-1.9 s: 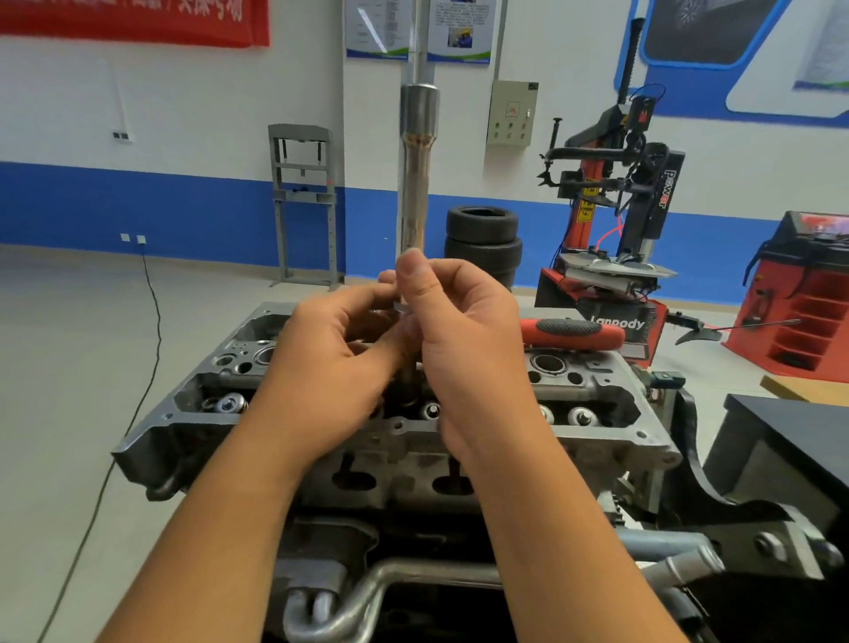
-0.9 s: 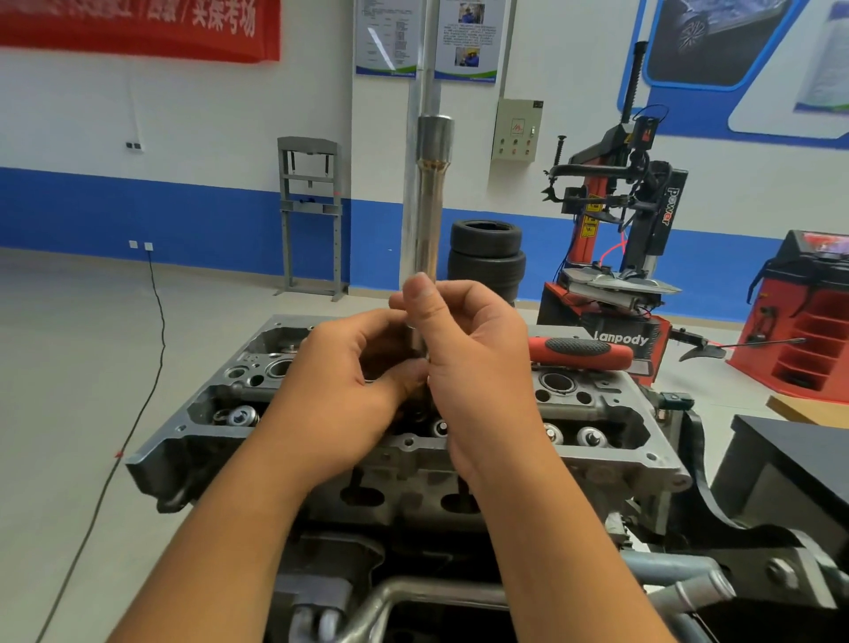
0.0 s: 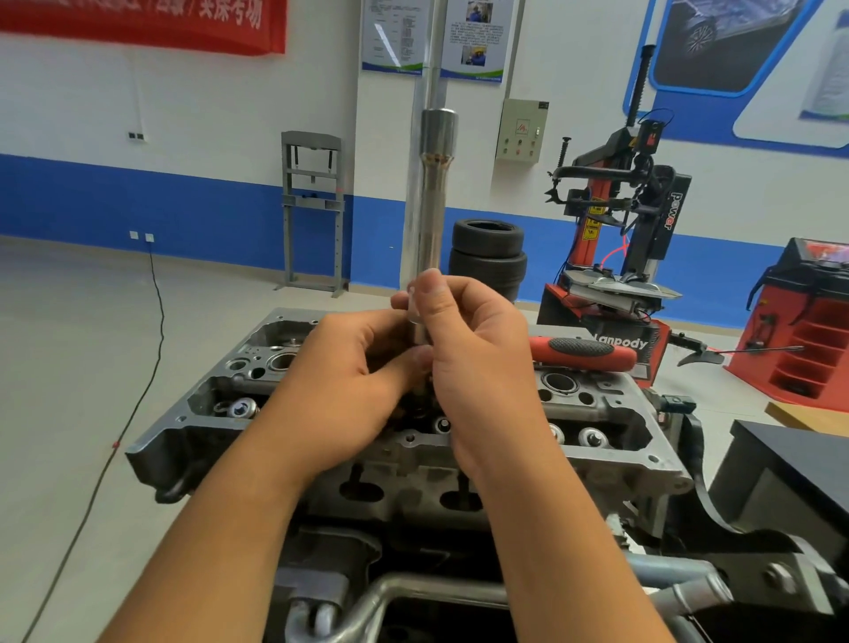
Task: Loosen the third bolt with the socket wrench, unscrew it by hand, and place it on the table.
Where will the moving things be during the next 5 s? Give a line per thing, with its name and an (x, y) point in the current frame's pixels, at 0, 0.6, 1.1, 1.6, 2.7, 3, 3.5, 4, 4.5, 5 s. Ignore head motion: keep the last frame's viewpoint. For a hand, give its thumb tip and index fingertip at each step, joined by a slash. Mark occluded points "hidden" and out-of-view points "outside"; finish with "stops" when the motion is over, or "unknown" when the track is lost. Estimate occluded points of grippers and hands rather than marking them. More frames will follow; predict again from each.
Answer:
left hand: (430, 354)/(452, 329) (429, 359)/(436, 327) (426, 358)/(425, 323) (430, 357)/(448, 319) (434, 363)/(428, 325) (425, 361)/(446, 328) (429, 368)/(430, 326) (431, 365)/(431, 324) (430, 367)/(447, 333) (442, 374)/(446, 343)
right hand: (423, 271)/(404, 291) (408, 277)/(406, 290) (404, 278)/(413, 292) (399, 281)/(406, 291) (406, 279)/(407, 286) (430, 271)/(398, 294) (409, 273)/(404, 291) (401, 279)/(413, 294) (397, 286)/(403, 294) (403, 282)/(415, 295)

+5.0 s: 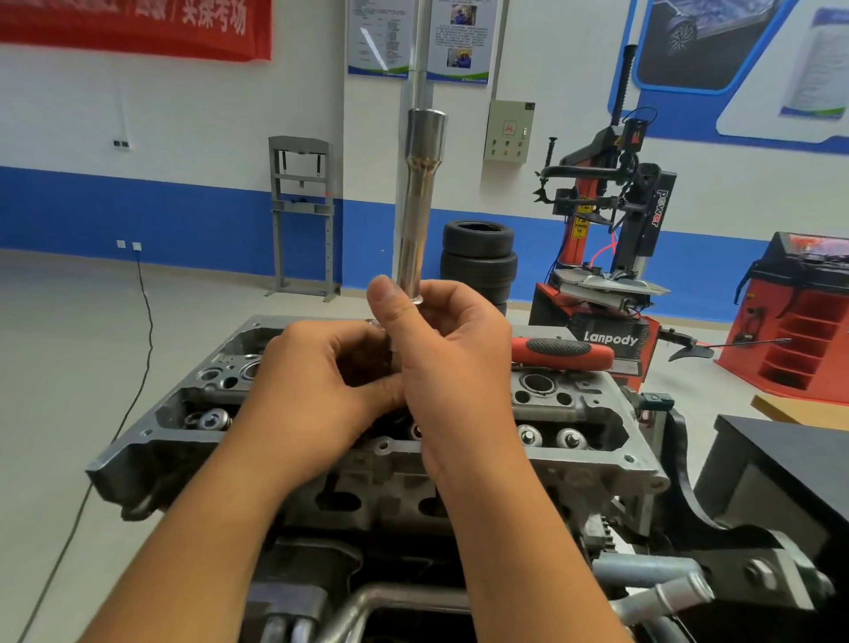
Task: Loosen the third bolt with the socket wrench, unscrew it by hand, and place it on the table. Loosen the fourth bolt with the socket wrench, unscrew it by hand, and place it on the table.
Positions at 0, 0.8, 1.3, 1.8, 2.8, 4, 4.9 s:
chrome socket extension bar: (411, 259) (388, 257) (396, 255) (407, 253) (419, 194) hidden hidden
left hand: (415, 379)/(419, 346) (400, 383)/(415, 355) (400, 370)/(423, 348) (400, 396)/(426, 370) (396, 362)/(424, 336) outside unknown
right hand: (370, 286)/(384, 298) (391, 277)/(370, 302) (390, 273)/(369, 299) (384, 269)/(370, 298) (394, 208)/(374, 236) unknown

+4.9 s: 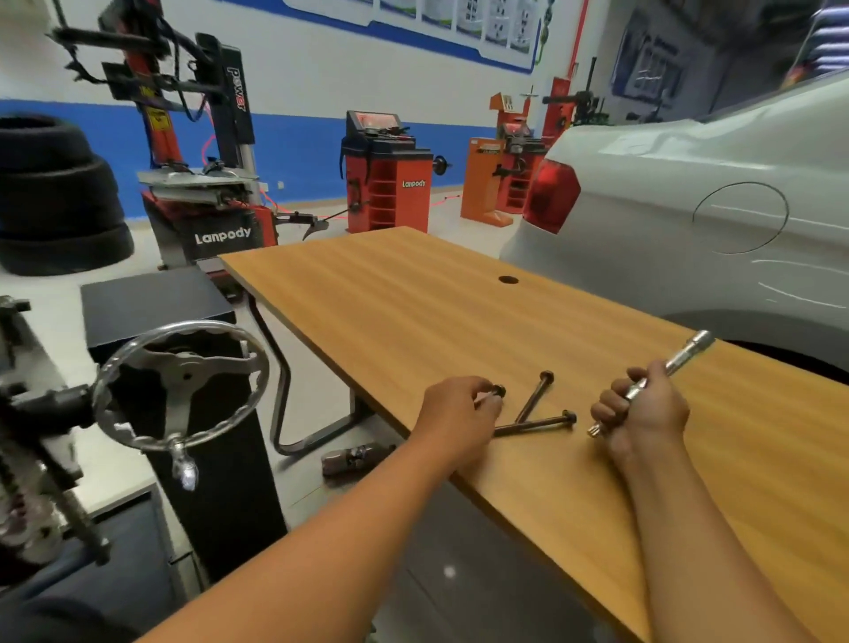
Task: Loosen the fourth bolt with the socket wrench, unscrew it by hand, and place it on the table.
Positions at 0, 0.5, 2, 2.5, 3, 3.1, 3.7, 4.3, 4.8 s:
chrome socket extension bar: (650, 382) (632, 397) (390, 334) outside hidden hidden hidden hidden hidden
long dark bolt: (483, 398) (529, 406) (503, 427) hidden hidden hidden hidden hidden hidden
long dark bolt: (532, 400) (554, 404) (537, 419) hidden hidden hidden hidden hidden hidden
left hand: (500, 397)/(490, 380) (553, 423)/(522, 384) (347, 379)/(372, 394) outside unknown
right hand: (651, 362)/(630, 372) (628, 375)/(615, 386) (383, 330)/(350, 353) outside outside outside outside outside outside

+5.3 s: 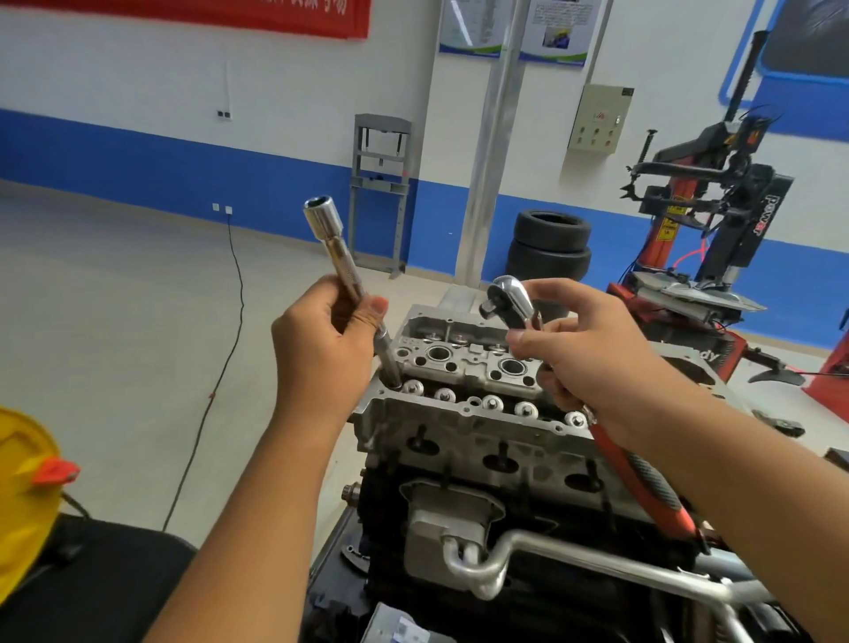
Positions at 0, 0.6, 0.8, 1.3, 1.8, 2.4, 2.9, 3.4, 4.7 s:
chrome socket extension bar: (356, 292) (356, 287) (381, 286) (396, 285) (392, 286) (387, 287) (397, 282) (408, 243) (409, 227)
red-handled ratchet wrench: (588, 414) (565, 383) (553, 352) (484, 188) (473, 202) (512, 177) (391, 151) hidden (547, 202)
left hand: (378, 290)/(370, 300) (366, 290)/(372, 290) (399, 294)/(390, 291) (410, 296)/(408, 296) (404, 297)/(406, 299) (403, 298)/(400, 294) (408, 294)/(402, 296) (416, 239)/(427, 265) (426, 207)/(429, 264)
right hand: (504, 333)/(508, 286) (484, 310)/(483, 259) (475, 287)/(478, 239) (435, 189)/(399, 120) (447, 215)/(410, 160) (436, 172)/(411, 161) (396, 125)/(416, 118) (429, 156)/(435, 151) (427, 158)/(447, 185)

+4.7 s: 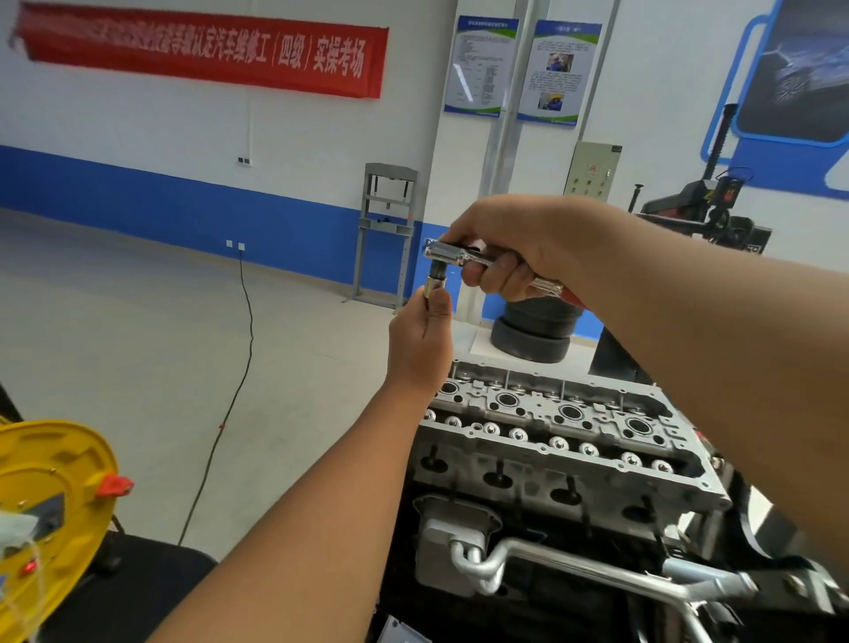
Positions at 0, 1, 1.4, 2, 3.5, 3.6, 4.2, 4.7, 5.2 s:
chrome socket extension bar: (431, 294) (435, 294) (438, 289) (430, 296) hidden hidden (420, 323) (419, 336) (416, 328)
red-handled ratchet wrench: (531, 280) (491, 327) (506, 326) (534, 258) (513, 280) (519, 283) (546, 148) (581, 393) (589, 397)
left hand: (444, 282)/(445, 320) (448, 269)/(460, 316) (449, 287)/(454, 316) (445, 281)/(441, 320) (436, 276)/(453, 317) (433, 277)/(447, 317) (423, 285)/(439, 317) (413, 336)/(433, 321) (412, 331)/(421, 310)
right hand: (445, 245)/(460, 265) (445, 250)/(441, 263) (442, 245)/(451, 251) (432, 240)/(430, 271) (421, 251)/(471, 270) (420, 250)/(471, 272) (522, 141)/(526, 141) (513, 380)/(505, 361) (416, 284)/(423, 296)

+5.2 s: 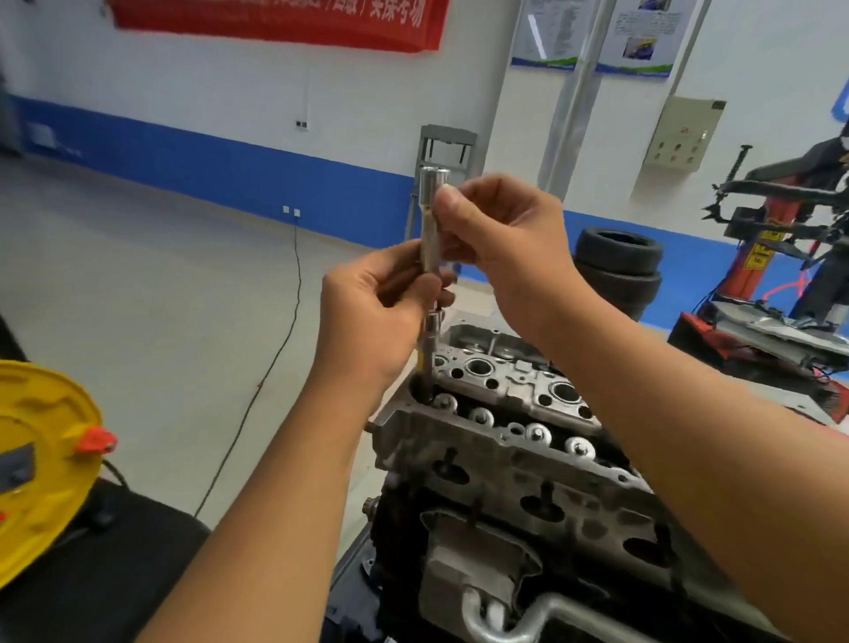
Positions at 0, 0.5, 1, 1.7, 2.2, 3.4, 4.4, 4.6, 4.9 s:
chrome socket extension bar: (430, 272) (419, 279) (434, 280) (449, 257) (446, 263) (419, 261) stops
red-handled ratchet wrench: (693, 397) (709, 404) stops
left hand: (426, 278)/(439, 244) (433, 323)/(442, 284) (429, 317)/(449, 291) (441, 314)/(470, 306) (435, 303)/(472, 287) (414, 314)/(429, 294) (410, 313)/(416, 298) (406, 309)/(421, 292) (415, 316)/(416, 295)
right hand: (433, 200)/(444, 224) (419, 193)/(385, 241) (444, 208)/(419, 240) (437, 264)/(423, 281) (433, 272)/(428, 277) (408, 268)/(403, 278) (396, 272)/(400, 281) (404, 276)/(398, 286) (401, 274)/(406, 284)

